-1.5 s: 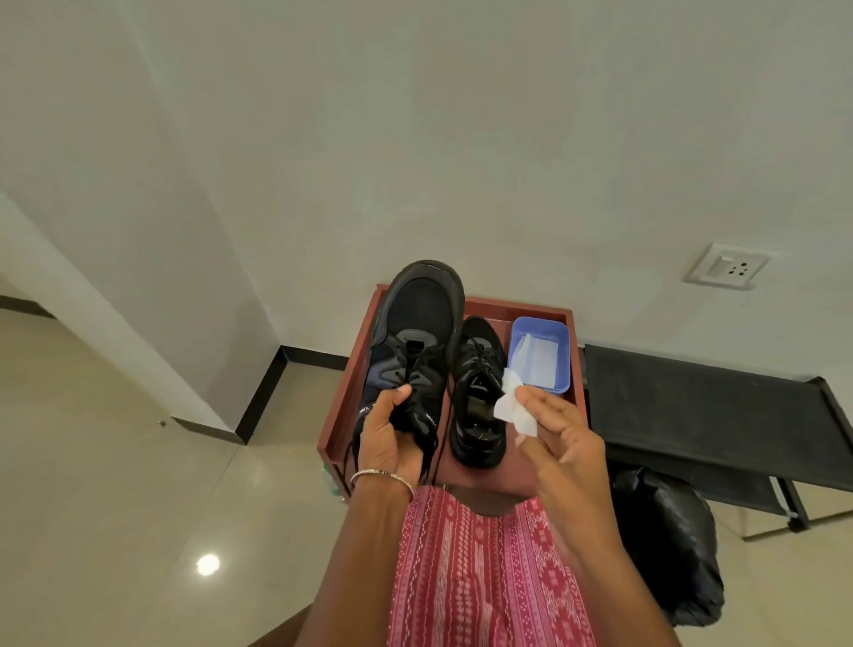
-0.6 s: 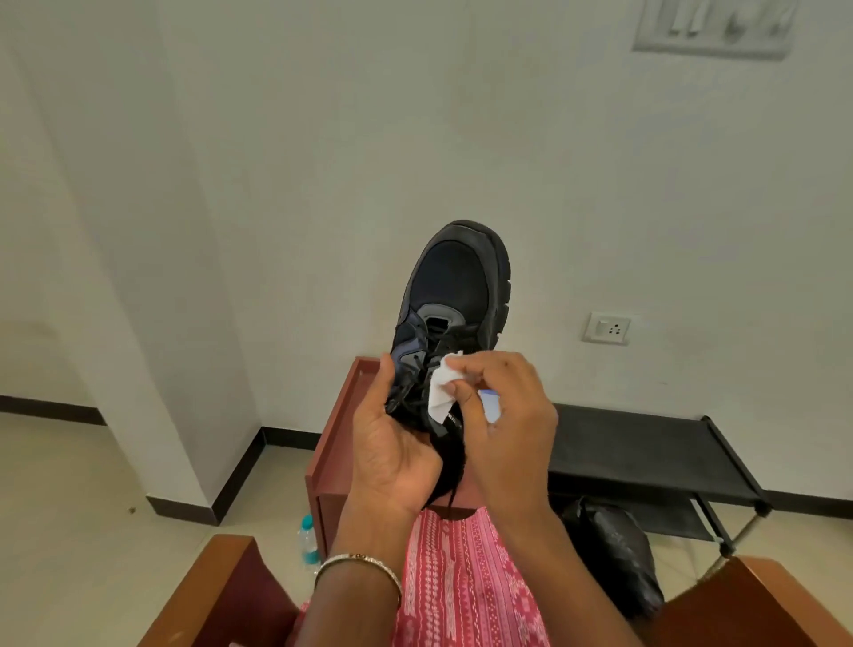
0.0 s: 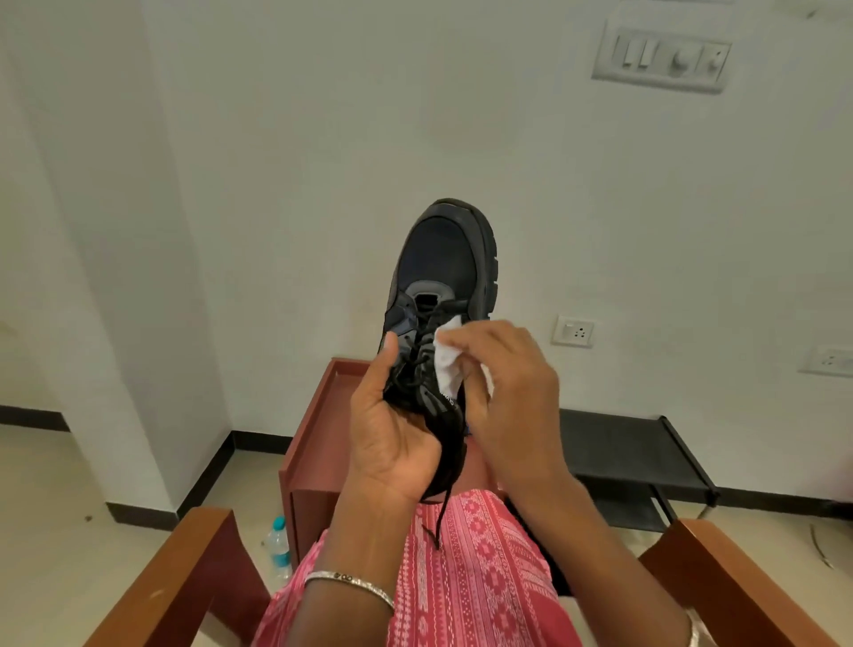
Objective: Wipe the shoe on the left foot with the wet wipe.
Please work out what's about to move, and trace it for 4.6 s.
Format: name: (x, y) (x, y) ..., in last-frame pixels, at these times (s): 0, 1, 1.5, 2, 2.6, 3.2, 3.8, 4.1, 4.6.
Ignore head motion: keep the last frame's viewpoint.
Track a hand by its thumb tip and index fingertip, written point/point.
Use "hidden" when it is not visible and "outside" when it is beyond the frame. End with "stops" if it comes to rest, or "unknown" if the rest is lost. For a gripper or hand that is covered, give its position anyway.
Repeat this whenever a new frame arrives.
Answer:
black and grey sneaker: (431, 317) (449, 349) (438, 361) (431, 368) (430, 367) (422, 368) (424, 373) (408, 374) (432, 374)
white wet wipe: (448, 355) (473, 363) (485, 371) (423, 451) (432, 431) (436, 406) (444, 388) (431, 467) (421, 453)
left hand: (402, 340)/(445, 330) (437, 370)/(467, 366) (422, 367)/(449, 360) (409, 369)/(448, 369) (407, 368)/(443, 363) (399, 368)/(435, 364) (402, 368)/(443, 367) (381, 370)/(413, 366) (396, 368)/(433, 359)
right hand: (469, 360)/(449, 336) (484, 378)/(481, 353) (491, 380)/(498, 344) (447, 466)/(428, 432) (446, 433)/(441, 415) (452, 408)/(445, 387) (458, 395)/(451, 378) (444, 481)/(436, 458) (436, 469)/(430, 445)

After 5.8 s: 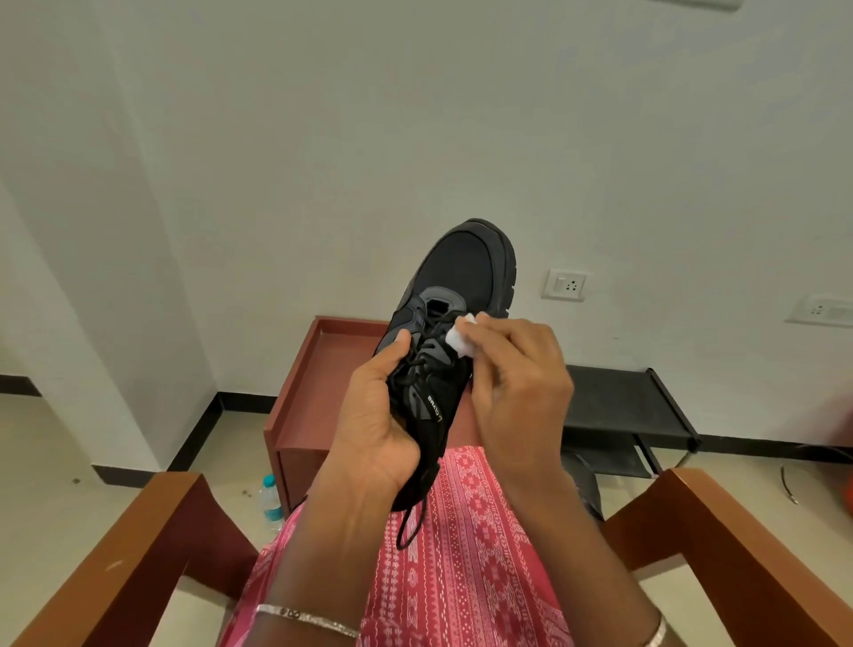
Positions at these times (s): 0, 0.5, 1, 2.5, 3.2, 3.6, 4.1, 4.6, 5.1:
black and grey sneaker: (437, 340) (436, 343) (431, 344) (416, 338) (405, 331) (410, 341) (404, 337) (399, 332) (407, 337)
white wet wipe: (460, 336) (455, 343) (450, 350) (413, 387) (420, 408) (438, 337) (440, 366) (436, 410) (448, 411)
left hand: (420, 333)/(447, 337) (421, 337)/(445, 339) (420, 340)/(446, 345) (388, 332)/(429, 331) (375, 326)/(417, 317) (391, 333)/(428, 325) (380, 328)/(418, 317) stops
right hand: (478, 340)/(471, 320) (478, 336)/(470, 320) (469, 351)/(461, 335) (434, 396)/(425, 373) (445, 420)/(436, 393) (459, 339)/(449, 319) (447, 356)/(441, 350) (437, 404)/(435, 403) (462, 420)/(452, 425)

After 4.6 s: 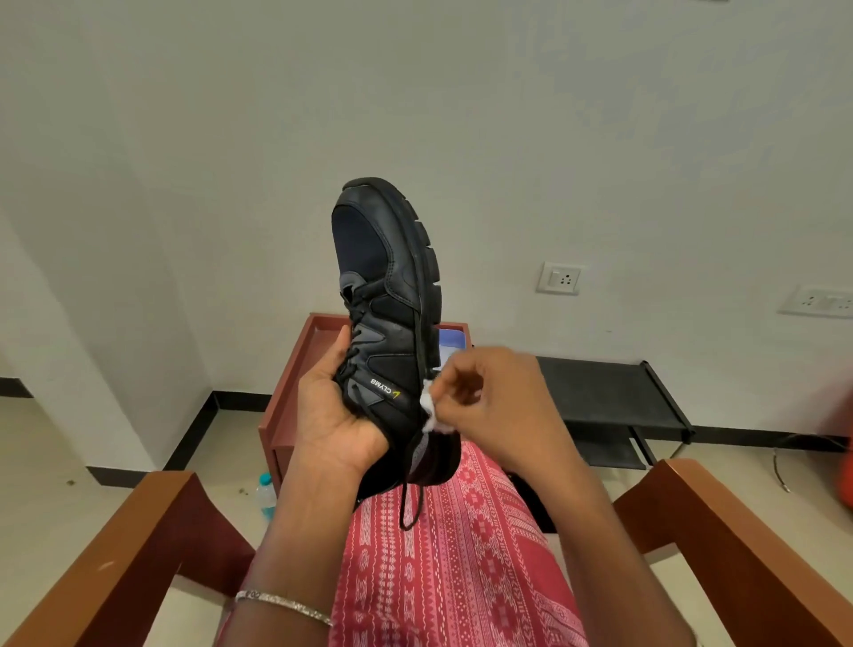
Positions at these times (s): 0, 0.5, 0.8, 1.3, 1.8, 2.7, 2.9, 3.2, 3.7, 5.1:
black and grey sneaker: (392, 327) (400, 332) (413, 335) (403, 334) (410, 328) (392, 330) (390, 326) (395, 329) (396, 324) (423, 348)
white wet wipe: (429, 404) (442, 406) (452, 333) (440, 387) (365, 393) (423, 383) (425, 385) (441, 379) (442, 405) (448, 314)
left hand: (365, 323)/(403, 315) (370, 325)/(406, 313) (386, 328)/(423, 315) (373, 324)/(416, 314) (372, 336)/(414, 338) (367, 324)/(408, 314) (360, 326)/(400, 316) (369, 325)/(412, 311) (369, 319)/(411, 311) (408, 329)/(440, 331)
right hand: (430, 399)/(428, 398) (456, 414)/(445, 419) (462, 320)/(458, 318) (441, 373)/(430, 364) (382, 398)/(365, 380) (425, 397)/(417, 384) (425, 409)/(430, 385) (446, 391)/(444, 375) (449, 411)/(443, 396) (460, 332)/(453, 318)

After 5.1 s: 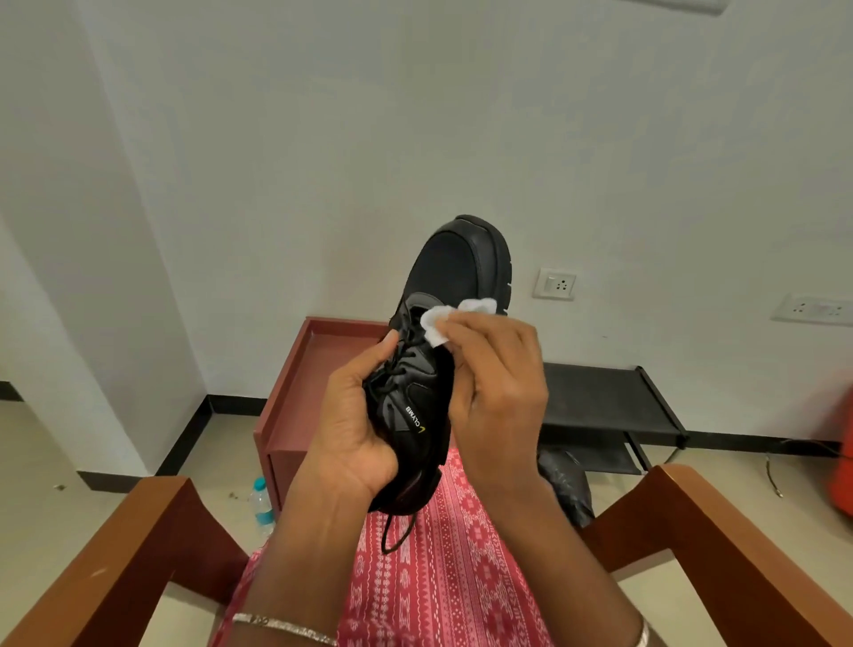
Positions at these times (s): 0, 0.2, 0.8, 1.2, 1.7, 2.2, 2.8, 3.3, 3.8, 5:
black and grey sneaker: (421, 354) (418, 349) (433, 362) (424, 370) (432, 369) (442, 373) (439, 376) (441, 377) (441, 377) (461, 385)
white wet wipe: (446, 320) (430, 342) (478, 314) (443, 340) (467, 328) (492, 297) (480, 289) (488, 294) (479, 333) (500, 327)
left hand: (407, 335)/(439, 337) (412, 343)/(443, 347) (419, 352)/(434, 352) (421, 355)/(448, 359) (421, 357)/(442, 357) (425, 359)/(442, 361) (423, 362)/(442, 366) (424, 358)/(448, 361) (431, 353)/(458, 354) (446, 367)/(468, 370)
right hand: (458, 338)/(451, 324) (436, 364)/(437, 350) (509, 325)/(491, 314) (462, 364)/(454, 346) (487, 347)/(481, 331) (519, 329)/(507, 302) (507, 324)/(498, 289) (508, 332)/(505, 296) (500, 374)/(497, 326) (530, 347)/(519, 318)

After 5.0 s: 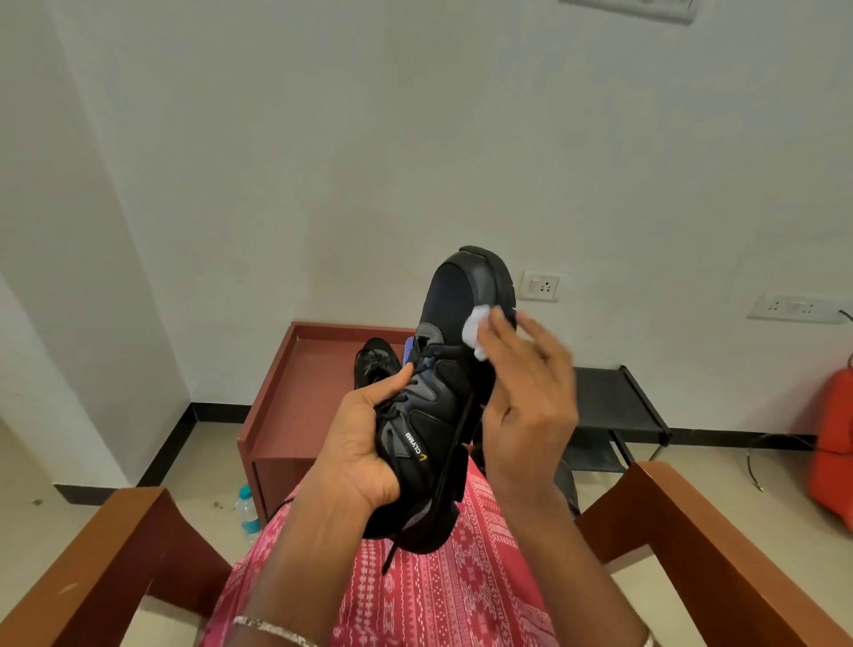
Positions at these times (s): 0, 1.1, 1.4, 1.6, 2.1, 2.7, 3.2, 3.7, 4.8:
black and grey sneaker: (440, 387) (432, 382) (423, 380) (433, 382) (430, 382) (427, 386) (426, 389) (424, 391) (413, 391)
white wet wipe: (476, 330) (486, 294) (463, 364) (494, 301) (497, 300) (496, 279) (496, 288) (499, 302) (474, 325)
left hand: (425, 370)/(447, 373) (416, 373)/(431, 372) (410, 371)/(431, 375) (417, 374)/(433, 373) (419, 374)/(434, 376) (417, 379)/(428, 375) stops
right hand: (505, 348)/(495, 320) (507, 319)/(497, 293) (473, 393)/(476, 358) (508, 326)/(504, 300) (507, 324)/(503, 296) (517, 307)/(504, 272) (517, 320)/(507, 284) (517, 331)/(509, 301) (491, 353)/(485, 325)

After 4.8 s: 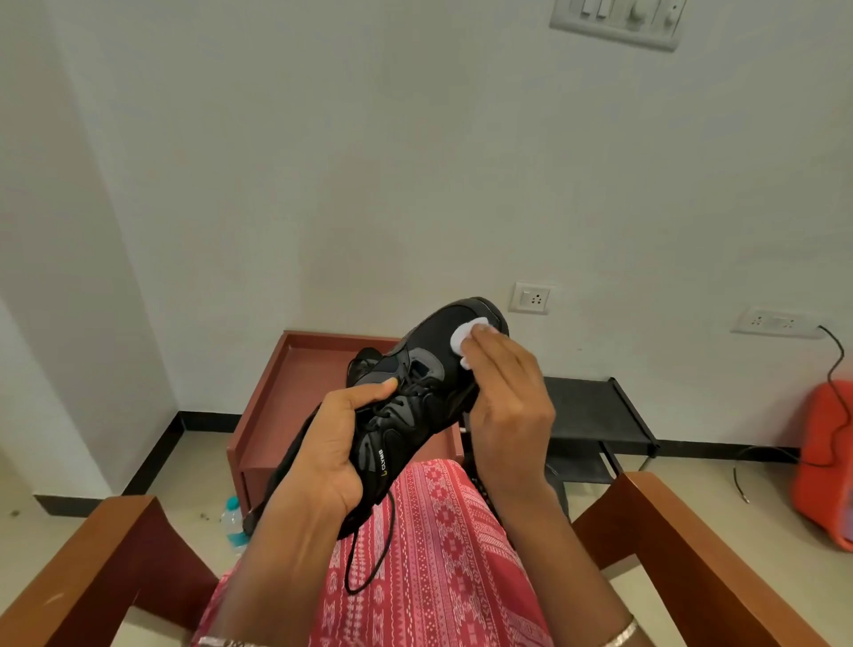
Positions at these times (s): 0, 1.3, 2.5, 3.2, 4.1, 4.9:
black and grey sneaker: (407, 400) (372, 378) (358, 378) (352, 378) (355, 383) (348, 382)
white wet wipe: (467, 336) (458, 339) (495, 341) (487, 335) (457, 325) (461, 311)
left hand: (408, 392)/(419, 389) (419, 388)/(409, 395) (410, 397)/(401, 386) (411, 395)/(399, 391) (409, 396)/(399, 400) (400, 400)/(390, 379)
right hand: (483, 364)/(477, 336) (471, 363)/(465, 341) (505, 366)/(501, 334) (493, 361)/(486, 329) (472, 374)/(451, 330) (471, 362)/(457, 323)

